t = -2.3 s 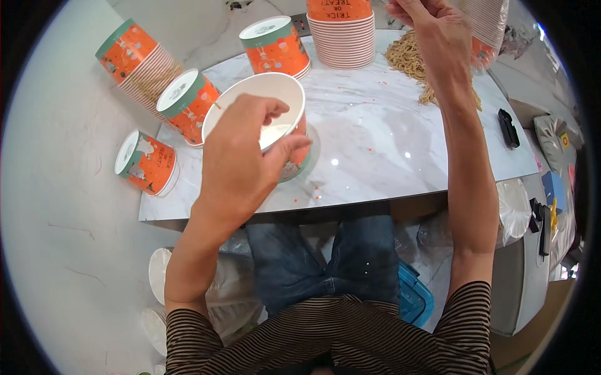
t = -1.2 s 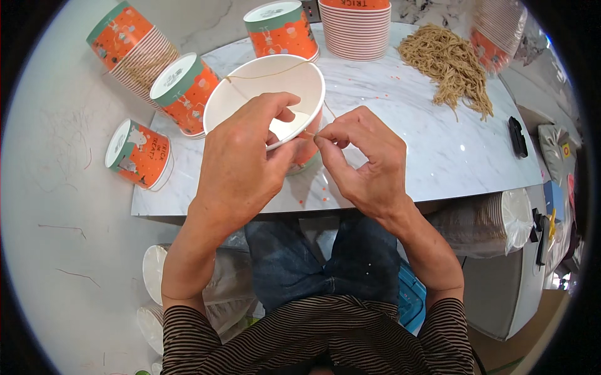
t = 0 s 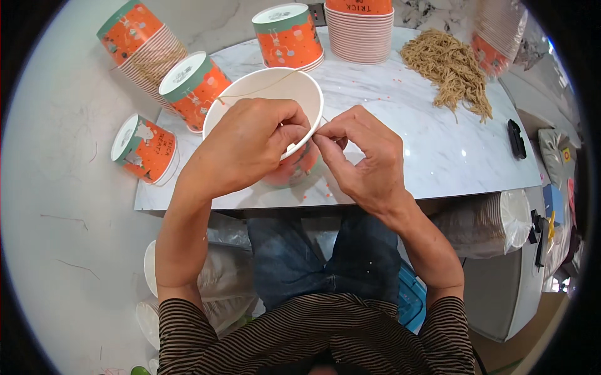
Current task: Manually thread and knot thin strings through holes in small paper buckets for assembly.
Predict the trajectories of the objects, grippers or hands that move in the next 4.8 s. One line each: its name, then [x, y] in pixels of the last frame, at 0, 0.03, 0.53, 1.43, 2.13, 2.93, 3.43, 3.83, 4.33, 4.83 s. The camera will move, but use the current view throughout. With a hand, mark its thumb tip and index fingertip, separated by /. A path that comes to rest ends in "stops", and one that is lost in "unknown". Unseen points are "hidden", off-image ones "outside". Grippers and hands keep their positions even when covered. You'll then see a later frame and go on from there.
orange paper bucket: [277, 122] [276, 122] [273, 128] [277, 130] [256, 123] [260, 122] [260, 127] [261, 120] [274, 121] [272, 125]
thin twine string: [291, 74] [290, 74] [286, 77] [289, 101] [303, 123] [310, 101] [318, 112] [284, 115] [289, 113] [297, 118]
left hand: [293, 129]/[293, 132] [292, 128]/[292, 132] [281, 131]/[298, 119] [278, 109]/[282, 120] [297, 107]/[291, 113] [303, 117]/[301, 125] [307, 162]/[306, 109] [304, 146]/[308, 123] [297, 142]/[297, 135] [298, 139]/[288, 132]
right hand: [325, 140]/[323, 134] [325, 140]/[323, 134] [320, 147]/[319, 141] [314, 150]/[315, 144] [333, 128]/[322, 124] [322, 126]/[322, 118] [325, 140]/[327, 138] [322, 145]/[322, 140] [314, 144]/[305, 129] [317, 148]/[313, 141]

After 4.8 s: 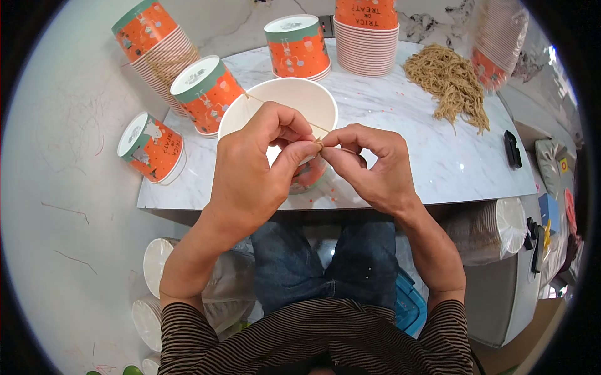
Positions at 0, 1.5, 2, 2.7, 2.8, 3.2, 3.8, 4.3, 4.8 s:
orange paper bucket: [286, 129] [292, 130] [292, 130] [295, 129] [297, 129] [299, 130] [301, 130] stops
thin twine string: [310, 124] [320, 130] [321, 125] [333, 132] [335, 131] [332, 128] [335, 128] [334, 127] [336, 133]
left hand: [311, 143]/[302, 136] [313, 147]/[310, 145] [320, 139]/[315, 145] [323, 150]/[322, 142] [323, 151]/[324, 140] [324, 146]/[321, 147] [327, 144]/[322, 147] [324, 140]/[321, 142] [327, 145]/[323, 145]
right hand: [327, 153]/[323, 146] [336, 153]/[336, 145] [337, 155]/[334, 143] [344, 152]/[343, 146] [345, 152]/[344, 147] [347, 159]/[345, 153] [344, 155]/[340, 143] [342, 154]/[340, 143] [342, 149]/[341, 145]

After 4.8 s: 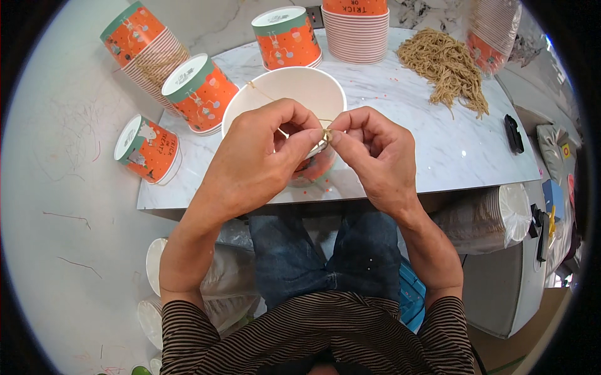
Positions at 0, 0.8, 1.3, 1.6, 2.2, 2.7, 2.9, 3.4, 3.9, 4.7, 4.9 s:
thin twine string: [324, 122] [325, 123] [324, 122] [322, 123] [313, 121] [324, 134] [326, 137] [340, 117] [330, 95] [336, 106] [336, 106]
left hand: [315, 134]/[311, 135] [313, 126]/[308, 116] [314, 118]/[307, 106] [310, 118]/[305, 105] [299, 129]/[283, 115] [317, 150]/[313, 141] [319, 138]/[315, 136] [333, 134]/[333, 137] [328, 129]/[324, 134] [323, 123]/[320, 126] [322, 122]/[318, 127]
right hand: [331, 138]/[330, 134] [329, 139]/[332, 134] [330, 138]/[330, 134] [335, 130]/[331, 129] [334, 130]/[328, 131] [335, 138]/[330, 140] [340, 143]/[336, 137] [368, 145]/[357, 145] [363, 142]/[347, 130] [344, 156]/[341, 137] [344, 152]/[345, 141]

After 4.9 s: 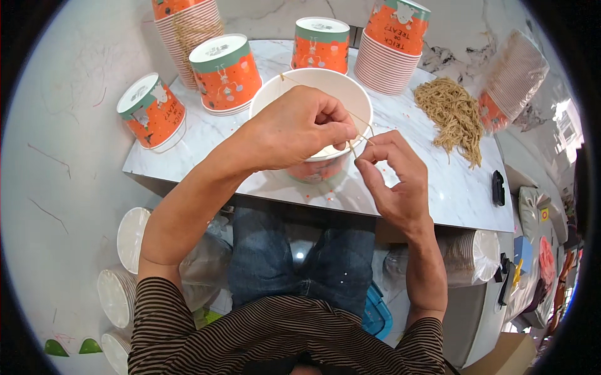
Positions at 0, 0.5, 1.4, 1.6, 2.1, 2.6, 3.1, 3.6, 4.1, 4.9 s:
orange paper bucket: [313, 122] [318, 120] [324, 122] [325, 123] [324, 124] [323, 125] [327, 122] [331, 124] stops
thin twine string: [364, 126] [371, 148] [348, 115] [350, 117] [358, 128] [360, 128] [363, 129] stops
left hand: [350, 136]/[343, 139] [362, 161]/[366, 141] [353, 158]/[359, 145] [352, 152]/[356, 146] [352, 147]/[348, 140] [339, 149]/[336, 149] [348, 148]/[342, 153] [349, 142]/[344, 146] stops
right hand: [358, 167]/[363, 159] [358, 169]/[363, 167] [370, 159]/[365, 162] [372, 149]/[363, 144] [360, 156]/[359, 154] [362, 158]/[363, 149] [353, 167]/[363, 152] [363, 159]/[367, 150] [367, 153]/[368, 146] [368, 157]/[368, 152]

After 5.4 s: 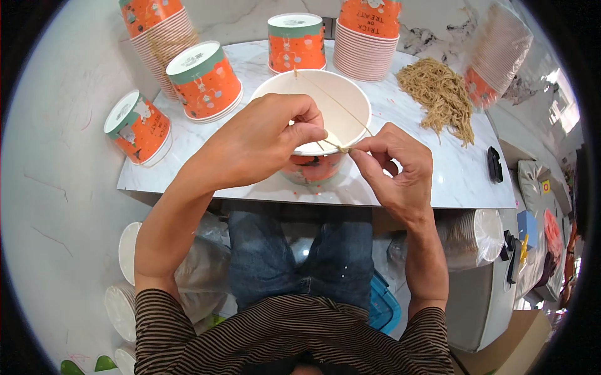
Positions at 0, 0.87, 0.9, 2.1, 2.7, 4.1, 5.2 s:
orange paper bucket: [312, 126] [331, 118] [336, 119] [355, 123] [349, 121] [99, 108] [133, 119]
thin twine string: [349, 114] [370, 113] [373, 115] [402, 126] [395, 146] [77, 121] [153, 157]
left hand: [316, 132]/[306, 138] [342, 158]/[347, 141] [342, 156]/[346, 140] [334, 149]/[348, 134] [328, 154]/[347, 141] [104, 150]/[113, 146] [136, 158]/[130, 151]
right hand: [357, 154]/[356, 148] [381, 153]/[382, 152] [381, 154]/[382, 153] [392, 173]/[391, 168] [368, 180]/[373, 166] [118, 57]/[123, 66] [143, 81]/[146, 90]

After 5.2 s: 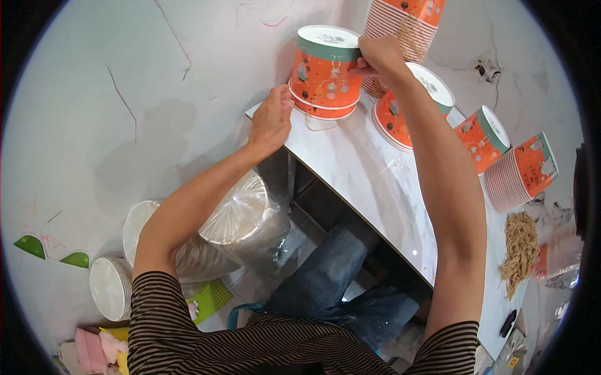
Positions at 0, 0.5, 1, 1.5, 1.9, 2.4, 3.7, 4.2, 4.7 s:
orange paper bucket: [327, 68] [328, 74] [335, 78] stops
orange paper bucket: [404, 105] [404, 105] [404, 105] [442, 135] [456, 169] [491, 212] [485, 228] [498, 230] [498, 230]
short stack of orange paper buckets: [388, 141] [388, 141] [388, 141] [404, 119] [422, 145] [455, 173] [424, 144] stops
thin twine string: hidden hidden hidden hidden hidden hidden hidden [498, 273] [486, 292]
left hand: [290, 102]/[286, 88] [292, 106]/[297, 98] [314, 111]/[323, 99] [436, 140]/[431, 133] [446, 150]/[448, 156] [463, 185]/[460, 191] [477, 232]/[489, 232] [475, 292]/[493, 295] [479, 295]/[470, 296]
right hand: [362, 46]/[358, 56] [359, 52]/[357, 71] [429, 94]/[435, 84] [478, 152]/[476, 150] [487, 193]/[485, 189] [512, 248]/[512, 243] [482, 273]/[480, 270] [495, 280]/[494, 285] [466, 308]/[465, 310]

